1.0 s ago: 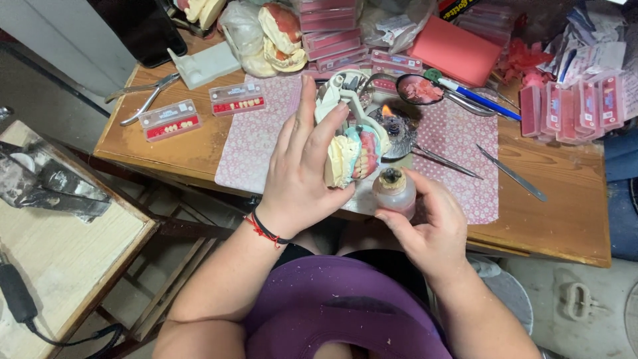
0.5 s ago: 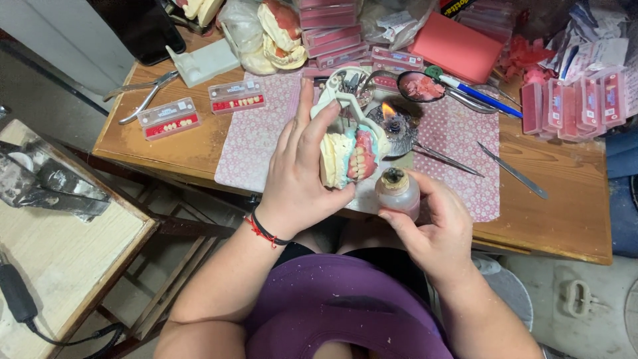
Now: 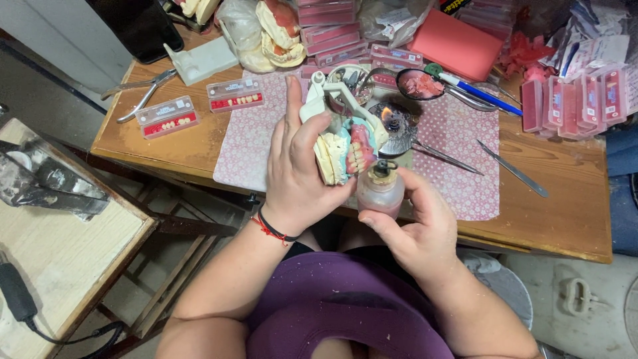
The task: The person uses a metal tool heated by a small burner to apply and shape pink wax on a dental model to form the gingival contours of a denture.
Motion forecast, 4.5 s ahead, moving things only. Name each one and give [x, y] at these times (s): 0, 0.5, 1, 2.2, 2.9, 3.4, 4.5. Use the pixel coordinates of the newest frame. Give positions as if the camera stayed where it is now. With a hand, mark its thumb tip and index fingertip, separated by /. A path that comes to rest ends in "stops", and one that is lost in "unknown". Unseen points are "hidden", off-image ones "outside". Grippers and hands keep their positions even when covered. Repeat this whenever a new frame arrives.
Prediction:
dental model with wax denture on articulator: [345, 143] [331, 143] [341, 148] [328, 152] [339, 119] [343, 115] [346, 123]
plastic alcohol torch bottle: [381, 189] [559, 185] [594, 189] stops
thin metal wax tool with round handle: [448, 159] [448, 159] [448, 159] [451, 159] [450, 139] [458, 130] [482, 112]
left hand: [362, 163]/[324, 120] [353, 168]/[317, 116] [366, 175]/[327, 127] [327, 183]/[314, 115] [343, 148]/[313, 78] [351, 135]/[320, 80] [344, 139]/[327, 90]
right hand: [365, 217]/[392, 172] [527, 192]/[572, 177] [579, 204]/outside [452, 170]/[464, 161] [452, 139]/[446, 134] [469, 129]/[457, 125] [492, 114]/[486, 108]

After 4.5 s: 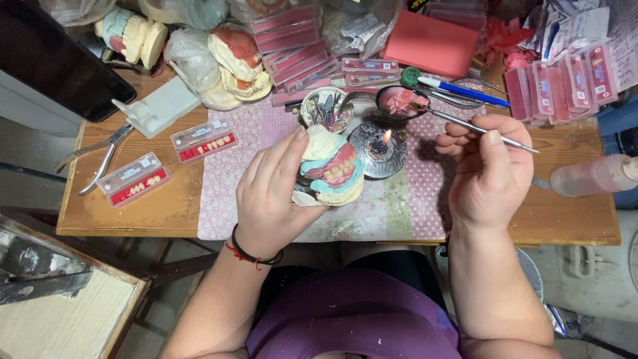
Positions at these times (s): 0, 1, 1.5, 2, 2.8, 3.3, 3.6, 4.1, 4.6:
thin metal wax tool with round handle: [475, 128] [464, 123] [462, 120] [448, 120] [450, 119] [449, 119] [449, 118] [442, 141] [440, 142]
right hand: [486, 130]/[478, 123] [479, 129]/[470, 119] [471, 124]/[465, 115] [456, 125]/[449, 116] [458, 124]/[451, 116] [461, 122]/[450, 113] [465, 123]/[454, 114] [460, 145]/[445, 137] [462, 146]/[447, 139]

